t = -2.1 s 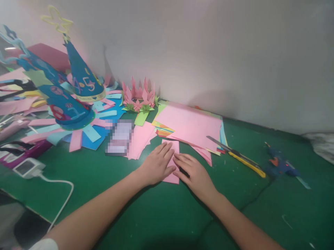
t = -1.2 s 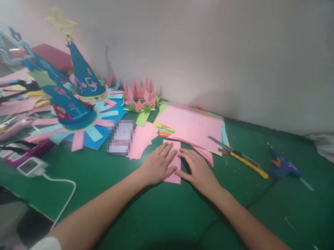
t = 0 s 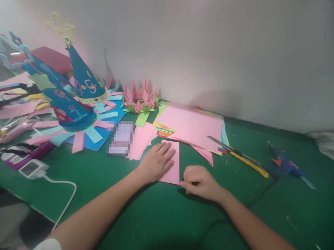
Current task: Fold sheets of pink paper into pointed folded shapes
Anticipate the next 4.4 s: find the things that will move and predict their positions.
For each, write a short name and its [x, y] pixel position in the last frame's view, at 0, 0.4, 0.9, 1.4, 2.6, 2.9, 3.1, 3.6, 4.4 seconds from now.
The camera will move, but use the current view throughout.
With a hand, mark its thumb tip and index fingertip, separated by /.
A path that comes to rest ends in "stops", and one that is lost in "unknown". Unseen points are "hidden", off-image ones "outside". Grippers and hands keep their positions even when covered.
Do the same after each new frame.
pink paper sheet: [172, 164] [172, 166] [173, 170] [176, 171] [175, 166] [176, 164] stops
left hand: [174, 161]/[175, 153] [171, 159]/[170, 153] [170, 158]/[172, 145] [168, 153]/[170, 146] [176, 153]/[174, 154] [176, 154]/[169, 149] [176, 154]/[172, 149] [175, 155]/[173, 152] [176, 155]/[172, 153]
right hand: [180, 182]/[190, 195] [182, 163]/[177, 159] [180, 167]/[175, 153] [184, 163]/[184, 163] [184, 159]/[183, 156] [184, 158]/[185, 161] [184, 158]/[186, 162] [185, 160]/[186, 159] [187, 155]/[186, 157]

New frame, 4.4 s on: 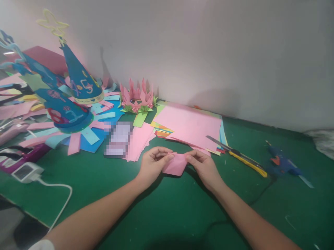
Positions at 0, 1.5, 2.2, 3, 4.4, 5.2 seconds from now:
pink paper sheet: [176, 165] [176, 163] [178, 164] [174, 186] [167, 159] [180, 155]
left hand: [174, 155]/[170, 153] [174, 154]/[169, 154] [172, 154]/[167, 156] [179, 165]/[176, 168] [158, 140]/[170, 144] [184, 174]/[178, 157]
right hand: [185, 156]/[185, 158] [187, 156]/[189, 160] [187, 156]/[186, 158] [174, 168]/[181, 176] [179, 162]/[176, 159] [186, 159]/[192, 168]

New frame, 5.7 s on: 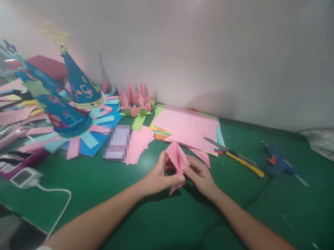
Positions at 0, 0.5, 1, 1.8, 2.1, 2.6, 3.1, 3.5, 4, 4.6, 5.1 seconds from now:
pink paper sheet: [177, 163] [176, 168] [176, 178] [173, 177] [173, 176] [172, 178] [171, 178] [171, 178] [171, 179] stops
left hand: [183, 176]/[178, 154] [165, 162]/[165, 149] [170, 165]/[174, 160] [176, 190]/[172, 162] [176, 190]/[174, 160] [177, 190]/[176, 158] [177, 190]/[176, 157] [176, 191]/[175, 158] [171, 177]/[174, 160] [171, 178]/[173, 159] [172, 179]/[170, 169]
right hand: [183, 166]/[186, 175] [189, 157]/[188, 151] [182, 163]/[179, 154] [179, 169]/[173, 166] [179, 167]/[174, 164] [176, 172]/[172, 171] [177, 176]/[169, 172] stops

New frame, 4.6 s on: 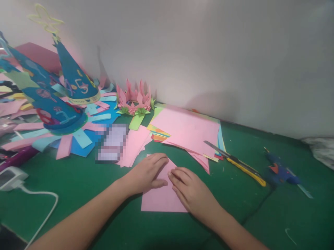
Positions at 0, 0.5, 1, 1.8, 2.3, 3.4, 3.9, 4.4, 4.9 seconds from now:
left hand: [167, 183]/[170, 163] [169, 185]/[167, 174] [170, 183]/[171, 167] [170, 182]/[171, 164] [171, 178]/[169, 172] [169, 179]/[168, 169] [169, 179]/[168, 170] [167, 170]/[162, 153] [163, 165]/[157, 146]
right hand: [174, 185]/[166, 176] [174, 184]/[167, 175] [174, 184]/[166, 175] [174, 184]/[166, 175] [175, 184]/[167, 176] [173, 184]/[171, 178] [182, 174]/[184, 183] [176, 176]/[167, 167] [177, 175]/[168, 164]

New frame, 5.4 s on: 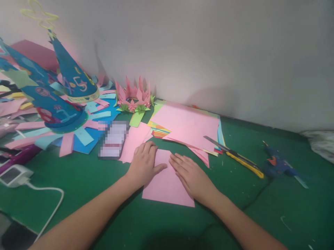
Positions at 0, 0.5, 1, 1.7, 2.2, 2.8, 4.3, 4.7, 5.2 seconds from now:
left hand: [166, 164]/[158, 149] [160, 157]/[159, 145] [164, 162]/[168, 164] [164, 167]/[169, 171] [164, 168]/[168, 172] [168, 169]/[168, 171] [167, 171]/[172, 164] [167, 165]/[172, 164] [167, 164]/[169, 164]

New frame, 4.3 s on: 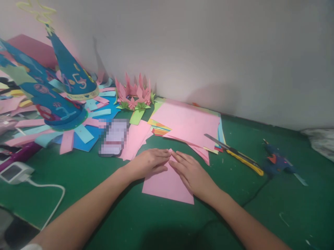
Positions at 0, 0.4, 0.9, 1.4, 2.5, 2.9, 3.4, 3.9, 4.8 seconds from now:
left hand: [167, 169]/[173, 161] [168, 162]/[172, 162] [167, 162]/[169, 162] [168, 165]/[169, 161] [162, 159]/[147, 168] [163, 163]/[150, 168] [154, 168]/[150, 161] [170, 164]/[168, 165] [171, 164]/[176, 162]
right hand: [179, 169]/[169, 163] [179, 169]/[168, 163] [178, 169]/[169, 163] [178, 169]/[168, 162] [179, 170]/[167, 164] [179, 169]/[167, 163] [178, 169]/[168, 164] [175, 167]/[175, 160] [184, 162]/[177, 161]

